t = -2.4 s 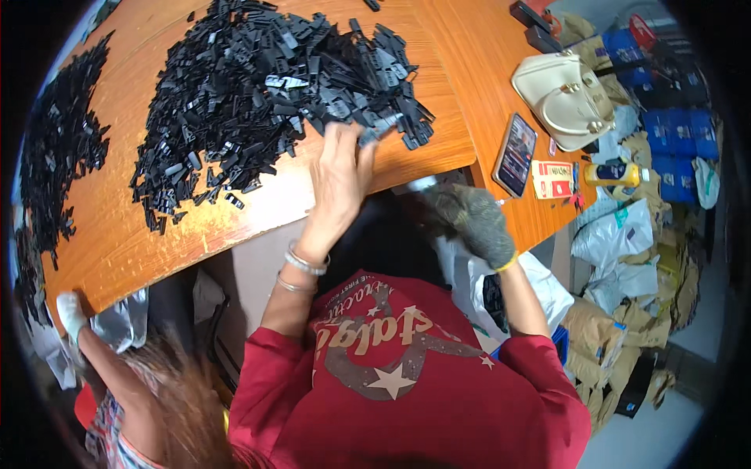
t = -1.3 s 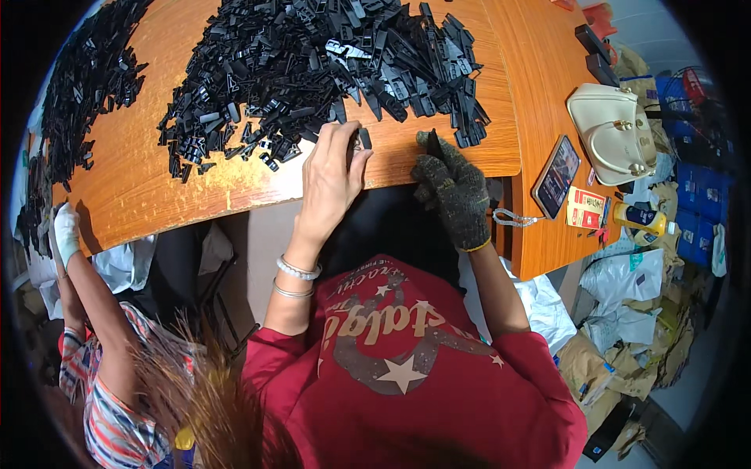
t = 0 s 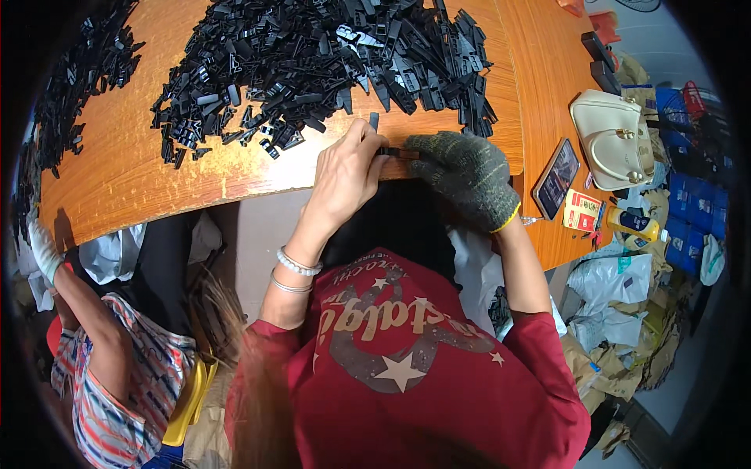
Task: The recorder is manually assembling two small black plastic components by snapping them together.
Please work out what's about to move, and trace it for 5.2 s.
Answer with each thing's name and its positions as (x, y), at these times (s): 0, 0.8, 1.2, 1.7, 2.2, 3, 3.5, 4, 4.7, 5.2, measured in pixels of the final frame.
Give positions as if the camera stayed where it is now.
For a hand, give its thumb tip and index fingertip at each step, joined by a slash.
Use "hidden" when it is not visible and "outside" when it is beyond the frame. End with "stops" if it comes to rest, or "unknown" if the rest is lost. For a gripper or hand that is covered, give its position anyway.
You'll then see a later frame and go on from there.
long black plastic shell: (408, 154) (419, 159) (425, 162) (433, 167) (428, 171) hidden hidden hidden hidden hidden
small black plastic insert: (387, 151) (388, 161) (389, 166) (406, 169) (408, 171) hidden hidden hidden hidden hidden
long black plastic shell: hidden hidden hidden hidden hidden (396, 85) (417, 153) (416, 149) (405, 150) (395, 146)
small black plastic insert: (373, 121) (373, 121) (373, 121) (373, 121) (373, 121) (373, 120) (374, 120) (389, 145) (393, 149) (380, 148)
left hand: (381, 156)/(381, 145) (384, 159)/(383, 146) (379, 167)/(384, 157) (398, 161)/(391, 160) (400, 168)/(394, 168) (387, 110)/(396, 95) (382, 126)/(365, 126) (386, 152)/(388, 140) (390, 155)/(390, 141) (382, 154)/(380, 143)
right hand: (416, 167)/(414, 145) (394, 167)/(400, 151) (427, 174)/(417, 147) (432, 178)/(423, 155) (424, 185)/(415, 161) (498, 237)/(499, 219) (432, 170)/(431, 150) (427, 164)/(425, 140) (407, 161)/(417, 151) (402, 159)/(406, 141)

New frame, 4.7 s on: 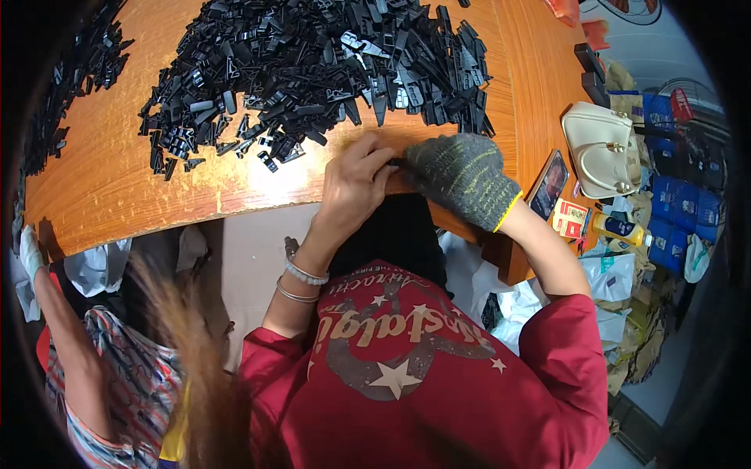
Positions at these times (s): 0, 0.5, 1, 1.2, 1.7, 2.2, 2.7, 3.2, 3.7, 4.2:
long black plastic shell: (405, 163) (396, 160) (429, 177) (445, 198) hidden hidden hidden hidden hidden hidden
small black plastic insert: (393, 162) (380, 160) (410, 178) (433, 198) hidden hidden hidden hidden hidden hidden
long black plastic shell: hidden hidden hidden hidden (377, 113) (405, 158) (409, 159) (413, 159) (411, 160) (419, 160)
small black plastic insert: hidden hidden hidden hidden hidden hidden hidden (351, 161) (379, 165) (388, 167)
left hand: (390, 167)/(391, 153) (382, 167)/(381, 155) (400, 175)/(400, 171) (412, 172)/(399, 170) (376, 134)/(358, 134) (369, 140)/(368, 122) (387, 132)/(390, 106) (366, 161)/(347, 143) (374, 166)/(371, 158) (384, 178)/(386, 171)
right hand: (408, 174)/(416, 164) (404, 173)/(407, 155) (430, 188)/(419, 161) (474, 214)/(471, 191) (510, 271)/(516, 262) (403, 182)/(401, 150) (390, 178)/(388, 153) (410, 172)/(413, 151) (410, 178)/(412, 151) (414, 174)/(419, 150)

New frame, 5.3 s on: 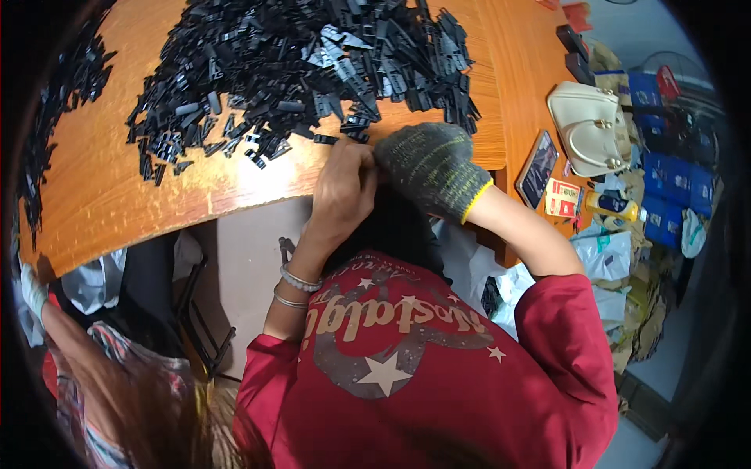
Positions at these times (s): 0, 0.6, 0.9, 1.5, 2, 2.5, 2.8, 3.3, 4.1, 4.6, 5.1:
small black plastic insert: hidden (384, 178) (406, 187) hidden hidden hidden hidden hidden hidden hidden hidden
long black plastic shell: hidden hidden hidden hidden (425, 139) (410, 157) (395, 164) (394, 159) (393, 153) (404, 153) (413, 174)
small black plastic insert: (325, 140) (325, 140) (325, 140) (325, 140) (325, 140) (342, 147) (375, 164) (374, 161) (374, 157) (368, 160) (394, 176)
left hand: (369, 168)/(369, 159) (376, 179)/(371, 162) (404, 188)/(403, 173) (405, 99)/(417, 75) (402, 157)/(409, 150) (342, 155)/(340, 143) (364, 169)/(366, 156) (366, 175)/(370, 157) (369, 159)/(372, 150) (371, 165)/(369, 158) (389, 167)/(385, 162)
right hand: (390, 169)/(390, 166) (411, 194)/(407, 166) (417, 205)/(406, 180) (505, 274)/(511, 265) (433, 171)/(440, 138) (409, 177)/(408, 151) (401, 181)/(399, 156) (388, 189)/(383, 177) (393, 165)/(396, 147) (407, 170)/(395, 154) (405, 193)/(389, 171)

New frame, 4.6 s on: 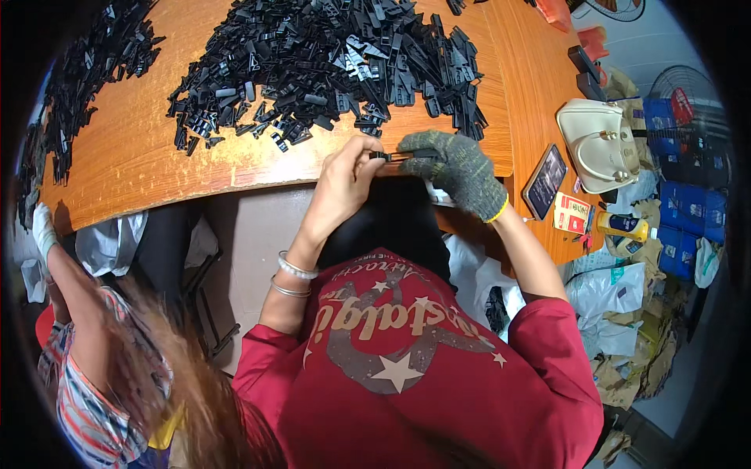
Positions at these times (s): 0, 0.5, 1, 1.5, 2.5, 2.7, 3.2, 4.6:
long black plastic shell: (413, 154) (418, 169) hidden hidden hidden hidden hidden hidden
small black plastic insert: (379, 156) (400, 170) hidden hidden hidden hidden hidden hidden
long black plastic shell: hidden hidden hidden (424, 126) (418, 158) (410, 156) (404, 153) (425, 172)
small black plastic insert: hidden hidden hidden hidden (379, 148) (386, 152) (386, 152) (408, 169)
left hand: (381, 161)/(380, 155) (397, 162)/(393, 158) (422, 111)/(429, 98) (427, 132)/(421, 128) (376, 156)/(370, 146) (377, 157)/(375, 148) (378, 156)/(378, 148) (402, 167)/(402, 159)
right hand: (415, 169)/(404, 154) (410, 187)/(396, 165) (518, 283)/(528, 280) (468, 214)/(481, 180) (420, 172)/(421, 152) (412, 171)/(411, 153) (408, 161)/(413, 154) (422, 181)/(415, 159)

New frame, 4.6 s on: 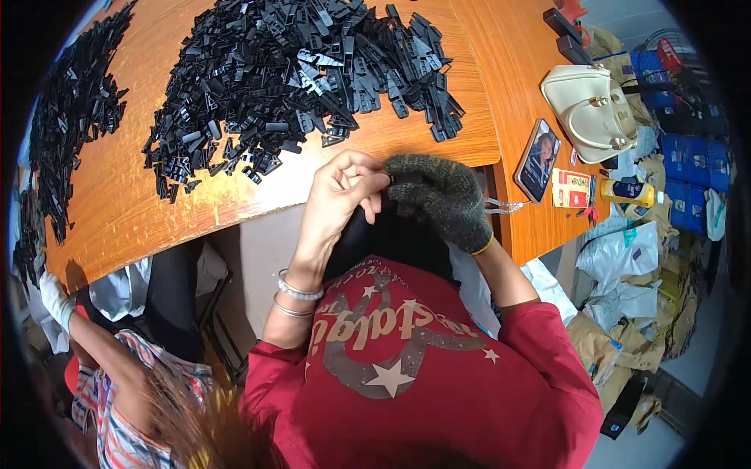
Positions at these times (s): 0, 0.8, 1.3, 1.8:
long black plastic shell: hidden hidden (398, 133) (385, 151)
left hand: (379, 176)/(378, 167) (392, 104)/(396, 91) (395, 161)/(395, 157) (348, 157)/(341, 150)
right hand: (403, 187)/(393, 165) (520, 272)/(527, 268) (413, 157)/(408, 140) (390, 165)/(387, 144)

